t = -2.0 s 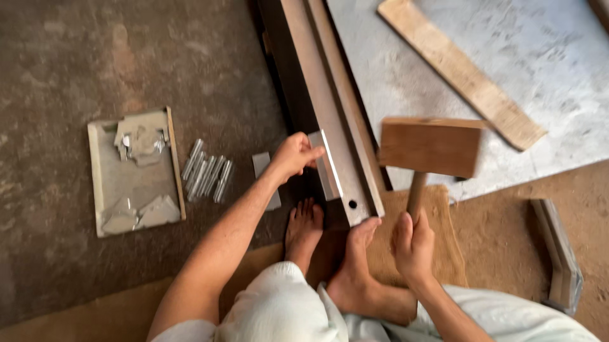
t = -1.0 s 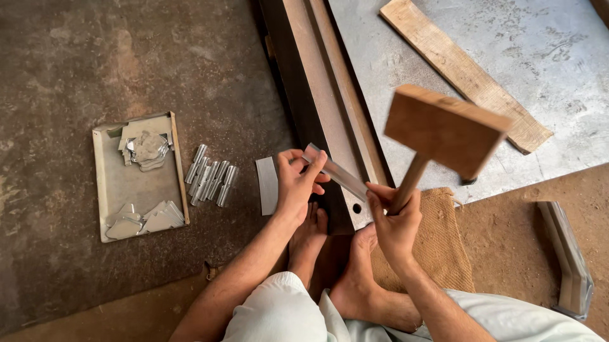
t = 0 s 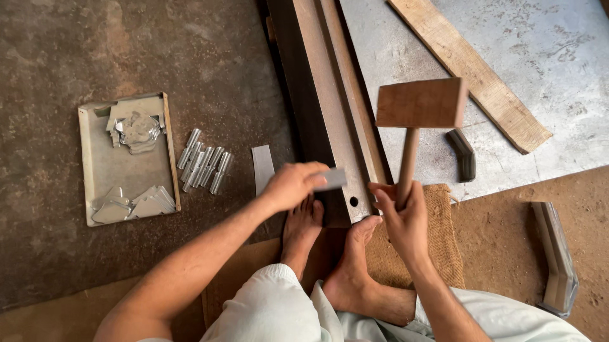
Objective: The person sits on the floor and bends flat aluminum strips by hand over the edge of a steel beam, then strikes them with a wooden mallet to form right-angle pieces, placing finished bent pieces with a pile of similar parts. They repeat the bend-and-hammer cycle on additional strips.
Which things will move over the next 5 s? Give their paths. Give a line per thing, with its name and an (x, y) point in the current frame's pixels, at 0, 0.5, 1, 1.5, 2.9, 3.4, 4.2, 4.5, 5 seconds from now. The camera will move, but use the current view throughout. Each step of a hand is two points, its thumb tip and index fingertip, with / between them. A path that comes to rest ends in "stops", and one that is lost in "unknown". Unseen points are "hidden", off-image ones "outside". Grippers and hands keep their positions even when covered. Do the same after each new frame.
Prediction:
wooden mallet: (418, 116) (413, 192) (414, 166) (379, 162) (549, 219) (403, 119) (421, 156) (412, 135) (425, 189)
creased aluminum strip: (324, 181) (321, 170) (319, 168) (310, 168) (336, 163) (352, 182) (329, 161) (331, 161) (322, 200)
left hand: (327, 180)/(330, 170) (322, 169)/(324, 158) (319, 167)/(320, 157) (314, 167)/(315, 158) (316, 169)/(312, 168) (338, 201)/(335, 191) (324, 137)/(319, 132) (325, 136)/(319, 131) (317, 202)/(317, 195)
right hand: (380, 196)/(391, 192) (415, 263)/(409, 258) (394, 236)/(397, 243) (390, 222)/(383, 227) (440, 244)/(440, 237) (358, 184)/(368, 182) (404, 208)/(399, 219) (389, 185)/(383, 199) (421, 233)/(414, 250)

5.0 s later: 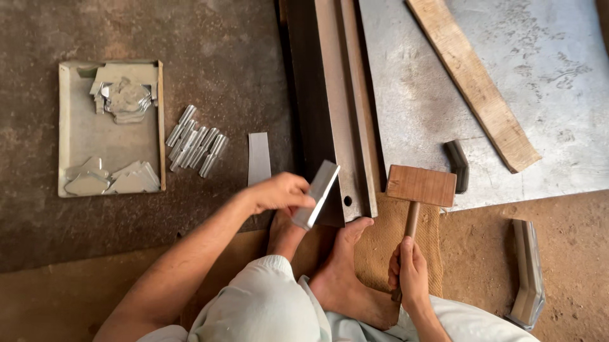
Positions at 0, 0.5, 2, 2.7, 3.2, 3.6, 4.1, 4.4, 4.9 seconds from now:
wooden mallet: (419, 196) (416, 175) (385, 212) stops
creased aluminum strip: (316, 195) (328, 162) (361, 161) hidden hidden hidden hidden hidden hidden
stack of aluminum strips: (259, 161) (259, 161) (259, 161) (259, 161) (261, 164) (287, 170) (320, 194) (323, 200) (325, 204)
left hand: (310, 197)/(311, 189) (331, 172)/(323, 169) (378, 171)/(357, 159) (273, 157)/(251, 136) (266, 154)/(243, 144) (290, 157)/(282, 151) (322, 190)/(325, 150) (321, 195)/(327, 156) (323, 196)/(327, 159)
right hand: (410, 238)/(400, 255) (393, 232)/(389, 238) (388, 183)/(386, 173) (462, 175)/(477, 165) (443, 167)/(470, 160) (293, 207)/(311, 175) (316, 222)/(314, 193) (323, 227)/(317, 197) (326, 230)/(318, 201)

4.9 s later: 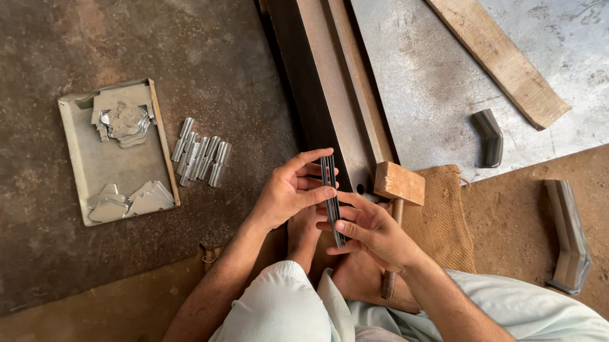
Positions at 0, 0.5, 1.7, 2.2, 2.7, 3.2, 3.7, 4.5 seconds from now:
stack of aluminum strips: (333, 200) (334, 203) (338, 203) (339, 203) (337, 203) (350, 190) (331, 198) (334, 195)
left hand: (330, 192)/(329, 152) (330, 194)/(328, 155) (328, 195)/(326, 157) (329, 199)/(327, 156) (328, 198)/(326, 157) (265, 153)/(260, 132) (329, 189)/(332, 156) (241, 158)/(215, 135)
right hand: (339, 224)/(328, 196) (341, 225)/(329, 201) (348, 216)/(330, 201) (336, 232)/(327, 203) (337, 231)/(329, 203) (342, 219)/(342, 197) (333, 232)/(329, 192) (342, 214)/(341, 181)

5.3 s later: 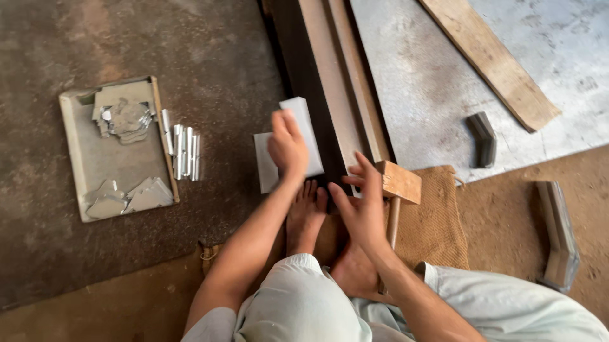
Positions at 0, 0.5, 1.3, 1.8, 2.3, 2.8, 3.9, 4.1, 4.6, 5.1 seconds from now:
wooden mallet: (398, 194) (393, 179) (405, 138) (440, 148) (424, 90) (403, 85) (438, 97) (388, 109) (383, 130) (399, 188)
stack of aluminum strips: (304, 137) (331, 132) (331, 132) (330, 132) (331, 132) (330, 132) (331, 136) (331, 136) (330, 136) (350, 192)
left hand: (293, 114)/(297, 120) (315, 106)/(325, 113) (316, 108)/(324, 113) (315, 106)/(324, 116) (316, 107)/(322, 113) (316, 107)/(322, 117) (319, 108)/(320, 121) (320, 108)/(321, 122) (320, 108)/(319, 125) (366, 175)/(356, 173)
right hand: (337, 191)/(360, 161) (384, 238)/(392, 227) (402, 209)/(405, 214) (411, 198)/(408, 202) (401, 159)/(397, 170) (398, 157)/(395, 168) (404, 163)/(395, 176) (400, 163)/(392, 176) (404, 174)/(392, 194) (401, 236)/(416, 224)

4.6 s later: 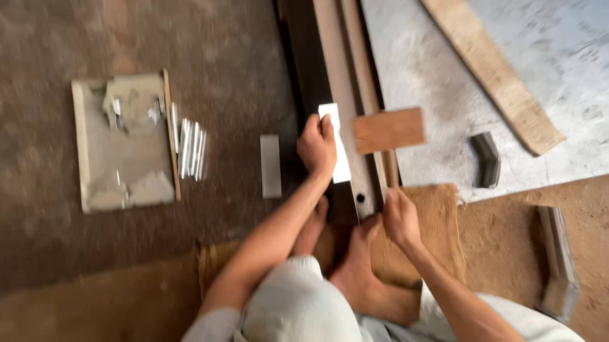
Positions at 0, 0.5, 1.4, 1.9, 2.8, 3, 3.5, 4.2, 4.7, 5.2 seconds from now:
wooden mallet: (389, 141) (401, 200) (403, 197) (379, 159) (394, 152) (494, 178) (456, 161) (385, 141) (389, 111) (389, 158)
stack of aluminum strips: (336, 143) (352, 200) (318, 148) (339, 151) (340, 148) (339, 149) (340, 148) (340, 149) (342, 146) (342, 141)
left hand: (328, 115)/(326, 131) (369, 184)/(359, 181) (304, 115)/(304, 123) (323, 116)/(333, 128) (325, 115)/(333, 129) (324, 114)/(330, 127) (325, 113)/(330, 122) (326, 114)/(331, 125) (326, 109)/(330, 120) (339, 110)/(341, 114)
right hand: (406, 186)/(393, 205) (399, 248)/(415, 237) (387, 223)/(407, 206) (379, 218)/(385, 222) (399, 213)/(402, 221) (425, 226)/(420, 230) (420, 220)/(409, 233) (398, 193)/(393, 201) (401, 164)/(394, 174) (396, 197)/(402, 204)

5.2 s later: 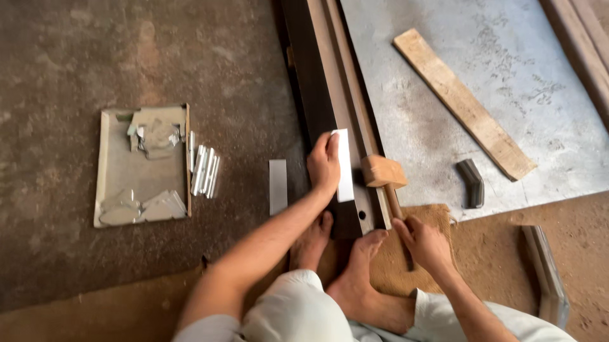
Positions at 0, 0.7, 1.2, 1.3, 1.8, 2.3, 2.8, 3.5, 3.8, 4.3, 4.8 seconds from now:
wooden mallet: (385, 181) (436, 202) (422, 202) (425, 198) (399, 193) (370, 184) (398, 173) (448, 195) (435, 175) (390, 138) (382, 159)
stack of aluminum strips: (344, 165) (347, 160) (334, 156) (334, 156) (338, 157) (336, 156) (339, 157) (337, 158) (338, 158) (340, 172) (341, 173)
left hand: (342, 138)/(342, 142) (353, 157)/(350, 150) (333, 132)/(327, 133) (333, 133)/(329, 132) (333, 138)/(331, 133) (333, 137)/(332, 132) (333, 137)/(331, 133) (333, 141)/(332, 134) (335, 138)/(334, 131) (337, 153)/(333, 147) (344, 194)/(343, 197)
right hand: (393, 217)/(399, 225) (346, 172)/(346, 162) (394, 246)/(413, 240) (400, 243)/(409, 240) (402, 258)/(404, 266) (383, 247)/(376, 257) (391, 246)/(398, 249) (408, 247)/(404, 254) (403, 242)/(399, 244) (358, 201)/(366, 202) (362, 212)/(370, 220)

